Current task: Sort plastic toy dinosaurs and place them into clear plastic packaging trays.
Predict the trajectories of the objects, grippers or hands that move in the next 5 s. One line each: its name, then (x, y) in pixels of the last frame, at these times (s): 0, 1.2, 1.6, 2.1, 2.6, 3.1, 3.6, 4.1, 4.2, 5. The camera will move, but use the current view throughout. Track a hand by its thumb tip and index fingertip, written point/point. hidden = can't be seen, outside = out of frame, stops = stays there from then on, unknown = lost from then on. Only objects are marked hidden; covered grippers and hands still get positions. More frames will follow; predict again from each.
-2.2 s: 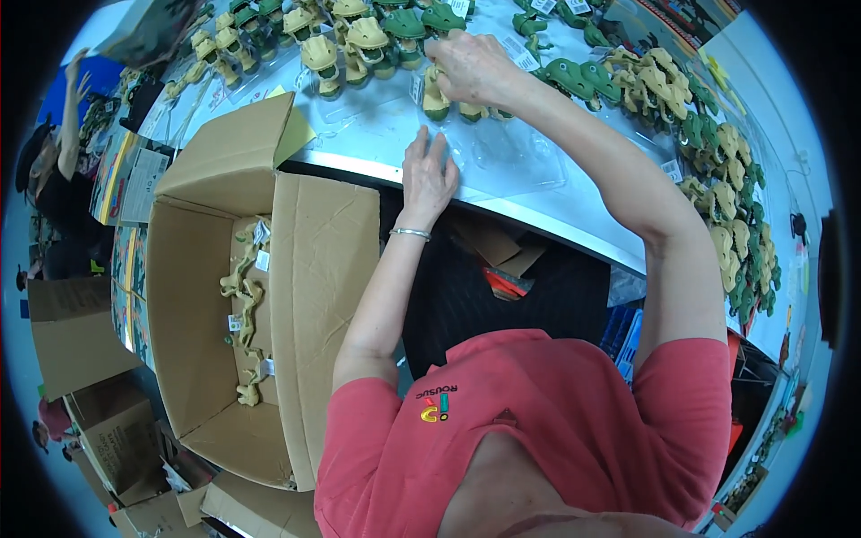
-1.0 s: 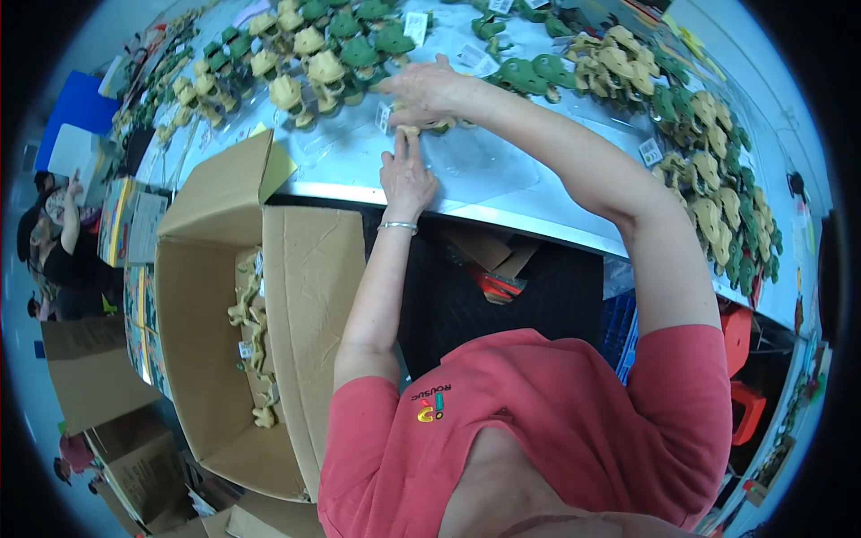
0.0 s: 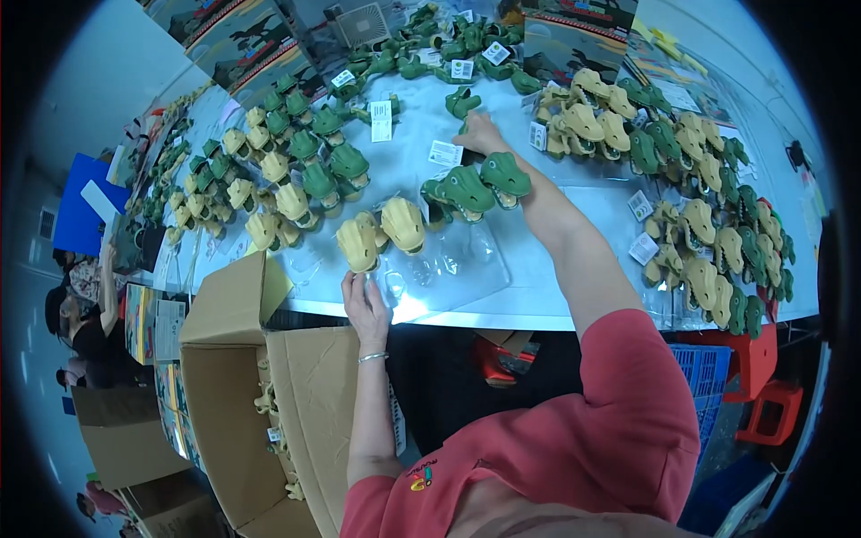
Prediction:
green toy dinosaur: (463, 106) (552, 308) (521, 346) (530, 253) (497, 260) (487, 236) (470, 233) (501, 253) stops
green toy dinosaur: (525, 82) (525, 82) (525, 82) (525, 82) (525, 82) (525, 82) (525, 82) (525, 82) (525, 82) (473, 83)
left hand: (369, 282)/(363, 268) (485, 354)/(495, 339) (458, 316)/(480, 324) (486, 274)/(479, 256) (487, 275)/(477, 255) (482, 278)/(479, 245) (483, 274)/(479, 251) (424, 306)/(425, 291) (379, 312)/(373, 296) (364, 297)/(357, 286)
right hand: (453, 142)/(465, 122) (598, 308)/(598, 281) (558, 355)/(551, 327) (547, 267)/(555, 249) (520, 283)/(517, 264) (498, 240)/(494, 218) (473, 260)/(479, 230) (521, 36)/(522, 40) (498, 55)/(500, 51) (473, 86)/(478, 77)

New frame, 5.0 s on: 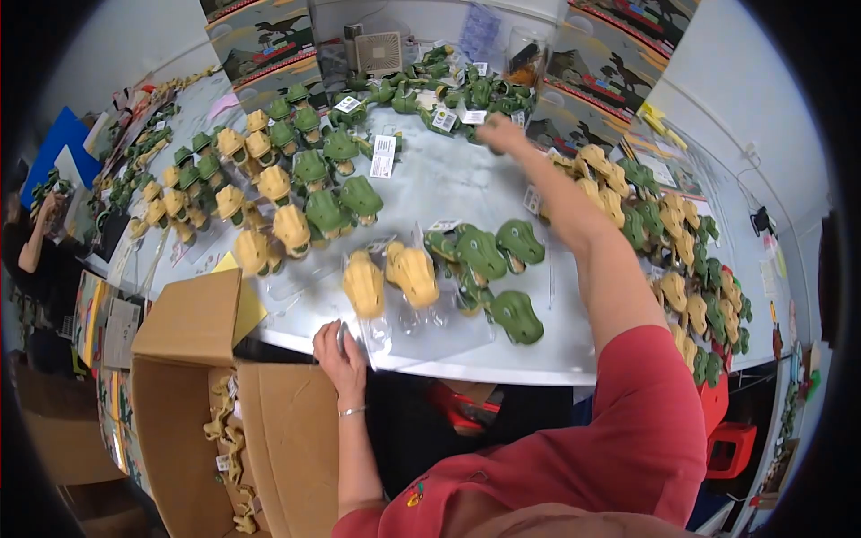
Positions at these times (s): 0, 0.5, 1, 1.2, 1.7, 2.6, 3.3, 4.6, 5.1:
green toy dinosaur: (484, 134) (548, 189) (468, 431) (564, 381) (494, 348) (437, 303) (437, 323) stops
tan toy dinosaur: (246, 514) (246, 514) (246, 514) (246, 514) (246, 514) (246, 514) (246, 514) (268, 507) (232, 504)
left hand: (345, 335)/(339, 323) (399, 378)/(392, 347) (406, 425)/(412, 402) (405, 408)/(402, 385) (426, 357)/(431, 343) (450, 334)/(448, 312) (458, 330)/(451, 298) (289, 493)/(282, 488) (213, 506)/(214, 503)
right hand: (484, 137)/(488, 129) (645, 249)/(594, 211) (511, 436)/(501, 416) (586, 399)/(571, 389) (507, 376)/(518, 351) (440, 315)/(443, 287) (582, 319)/(591, 284) (503, 378)/(498, 372) (412, 437)/(407, 435)

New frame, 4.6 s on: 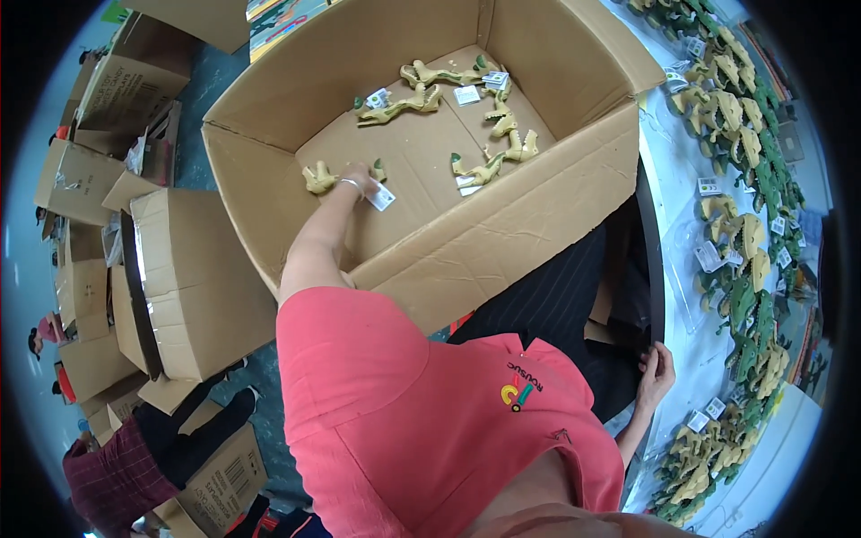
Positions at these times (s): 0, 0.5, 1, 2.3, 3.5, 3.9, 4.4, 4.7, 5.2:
tan toy dinosaur: (342, 176) (357, 131) (589, 136) (650, 321) (769, 297) (756, 285) (735, 265) stops
left hand: (371, 189)/(368, 178) (317, 114)/(323, 114) (487, 18)/(527, 19) (625, 302)/(646, 289) (679, 252)/(695, 243) (685, 237)/(697, 239) (666, 244)/(685, 241) (667, 249)/(685, 243) (669, 266)/(689, 261)
right hand: (655, 350)/(655, 342) (612, 302)/(610, 296) (572, 280)/(617, 251) (663, 357)/(661, 310) (775, 296)/(780, 277) (760, 271)/(767, 250) (731, 253)/(743, 242) (724, 259)/(738, 248) (718, 260)/(728, 246)

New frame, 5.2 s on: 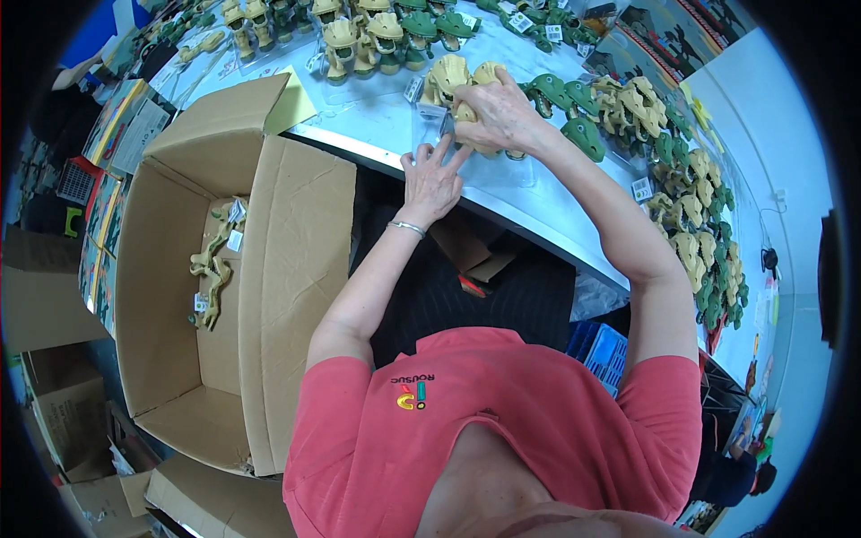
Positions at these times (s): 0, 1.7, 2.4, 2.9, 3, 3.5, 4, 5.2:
tan toy dinosaur: (470, 121) (487, 123) stops
tan toy dinosaur: hidden (267, 224) (257, 223) (217, 246) (181, 250) (352, 80) (443, 100) (442, 111)
tan toy dinosaur: (213, 246) (213, 246) (213, 246) (229, 291) (217, 296) stops
left hand: (457, 176)/(466, 152) (223, 332)/(217, 328) (292, 232)/(278, 213) (219, 236)/(220, 224) (159, 246)/(166, 230) (280, 61)/(337, 38) (430, 177)/(431, 165) (441, 151)/(439, 136)
right hand: (462, 128)/(462, 106) (598, 174)/(595, 167) (576, 192)/(573, 186) (519, 218)/(515, 211) (486, 217)/(481, 210) (300, 119)/(323, 66) (425, 91)/(416, 67) (425, 104)/(439, 101)

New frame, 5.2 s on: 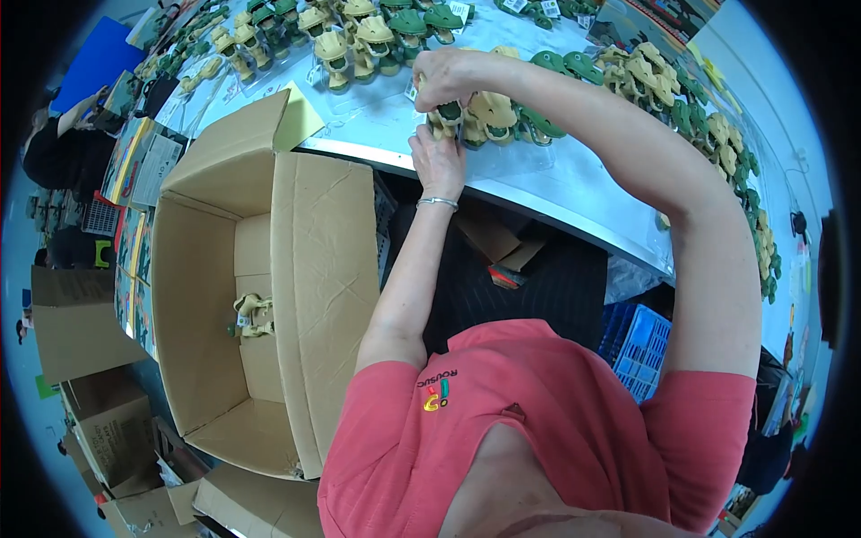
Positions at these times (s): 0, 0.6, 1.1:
right hand: (426, 104)/(440, 99) (442, 112)/(450, 105) (446, 112)/(442, 101)

